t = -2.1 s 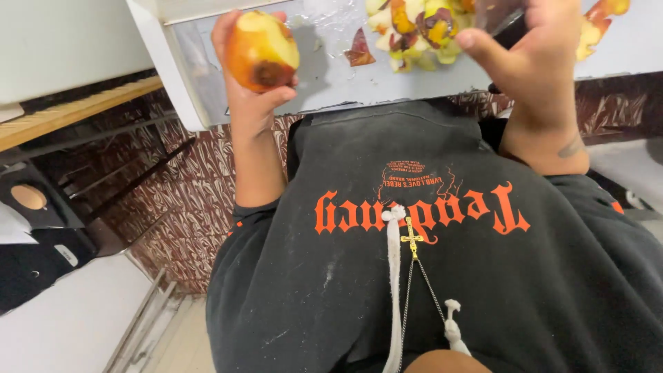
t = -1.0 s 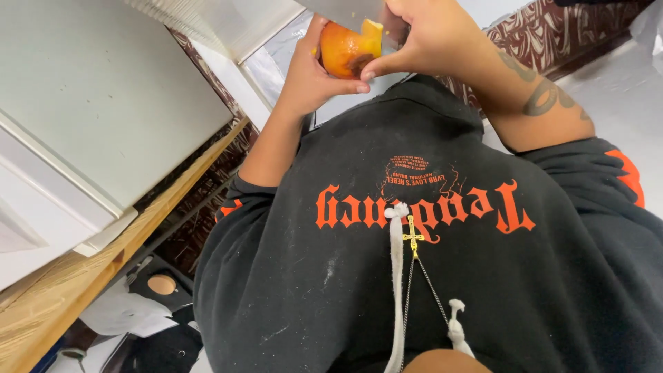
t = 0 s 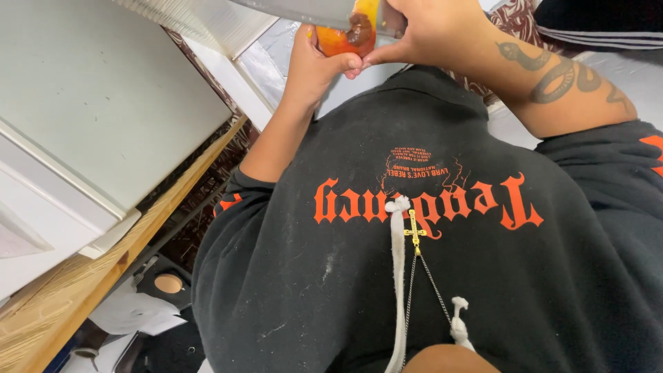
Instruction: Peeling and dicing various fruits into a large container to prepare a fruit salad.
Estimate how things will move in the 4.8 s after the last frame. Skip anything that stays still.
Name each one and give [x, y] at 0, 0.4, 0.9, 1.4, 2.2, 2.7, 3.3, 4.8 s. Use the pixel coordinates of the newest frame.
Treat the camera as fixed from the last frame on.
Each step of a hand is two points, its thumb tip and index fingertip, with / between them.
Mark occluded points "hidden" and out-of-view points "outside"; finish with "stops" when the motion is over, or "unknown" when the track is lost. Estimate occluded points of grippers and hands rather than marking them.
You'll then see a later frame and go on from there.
large kitchen knife: [334, 10] [341, 6] [332, 12] [358, 5] [380, 5] [385, 12] [360, 10] [334, 45]
left hand: [366, 60]/[354, 30] [359, 64]/[345, 12] [353, 51]/[344, 41] [364, 77]/outside [360, 59]/[347, 16] [370, 76]/[339, 0] [366, 81]/[339, 25] [376, 75]/[353, 19]
right hand: [364, 69]/[406, 25] [369, 59]/[403, 28] [365, 78]/[406, 38] [370, 74]/[403, 24] [383, 33]/[411, 24] [372, 78]/[407, 22] [370, 76]/[409, 36] [376, 75]/[412, 44]

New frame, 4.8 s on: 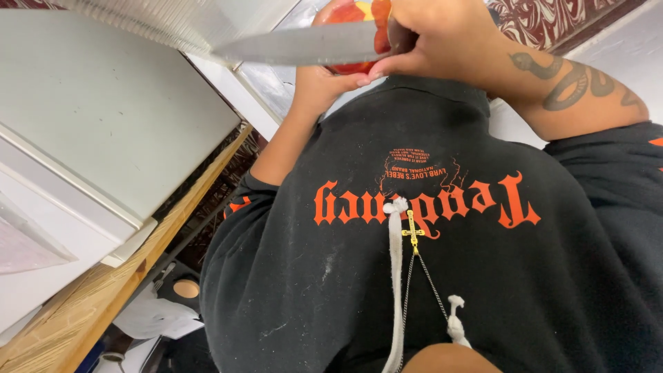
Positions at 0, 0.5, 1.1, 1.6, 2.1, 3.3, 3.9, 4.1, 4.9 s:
red and yellow apple: [349, 37] [357, 41] [356, 46] [365, 56] [359, 57] [364, 58] [349, 28] [352, 46] [355, 43]
large kitchen knife: [334, 45] [337, 33] [341, 18] [354, 13] [357, 12] [346, 18] [331, 54] [376, 19] [384, 21]
left hand: [376, 75]/[353, 20] [362, 83]/[347, 6] [376, 73]/[357, 31] [380, 106]/[348, 26] [370, 108]/[351, 21] [372, 92]/[356, 24] [374, 74]/[338, 0] [365, 84]/[338, 24] [366, 74]/[330, 6]

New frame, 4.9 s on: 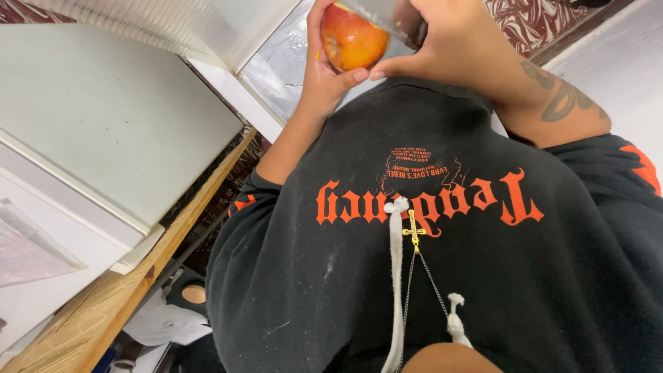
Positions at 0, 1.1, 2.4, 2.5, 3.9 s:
large kitchen knife: [383, 15] [339, 12] [327, 18] [386, 11] [339, 18]
left hand: [365, 70]/[328, 0] [359, 64]/[319, 2] [350, 69]/[339, 16] [328, 73]/[333, 13] [328, 69]/[324, 5]
right hand: [372, 78]/[415, 34] [372, 58]/[401, 31] [356, 65]/[398, 40] [385, 22]/[402, 48] [348, 82]/[397, 44]

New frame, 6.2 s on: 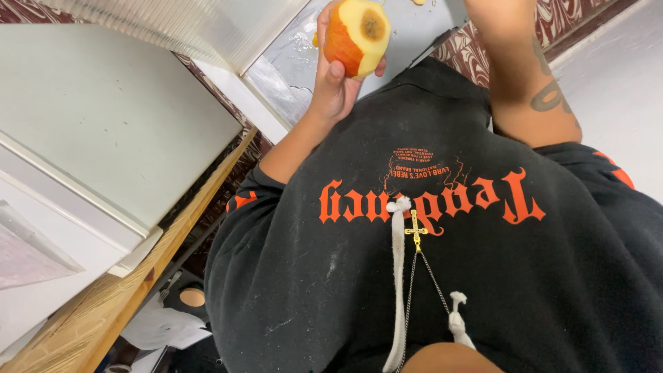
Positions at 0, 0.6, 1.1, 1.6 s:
red and yellow apple: [356, 37] [364, 40] [365, 56] [369, 61]
large kitchen knife: hidden [422, 19] [393, 24] [394, 24]
left hand: [336, 66]/[340, 12] [374, 80]/outside [381, 97]/[349, 16] [377, 110]/[356, 22]

